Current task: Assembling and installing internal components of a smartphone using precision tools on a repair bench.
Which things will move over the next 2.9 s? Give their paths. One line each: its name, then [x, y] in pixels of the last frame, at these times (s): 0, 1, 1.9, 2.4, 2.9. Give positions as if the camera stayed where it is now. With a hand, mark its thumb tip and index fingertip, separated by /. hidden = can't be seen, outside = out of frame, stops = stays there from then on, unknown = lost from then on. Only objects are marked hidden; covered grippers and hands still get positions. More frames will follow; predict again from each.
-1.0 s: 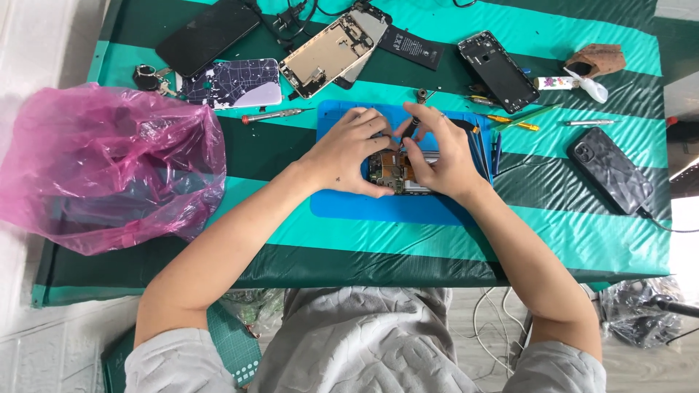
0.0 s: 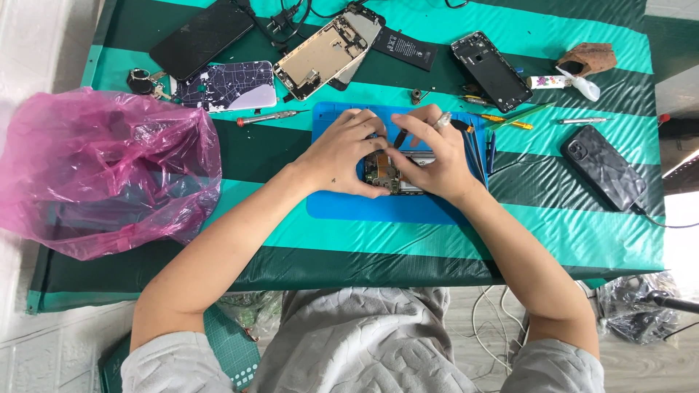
left hand: [388, 193]/[382, 152] [390, 193]/[381, 151] [387, 192]/[382, 152] [387, 161]/[381, 149] [388, 164]/[386, 145]
right hand: [388, 145]/[391, 117] [408, 141]/[399, 108] [404, 135]/[408, 102] stops

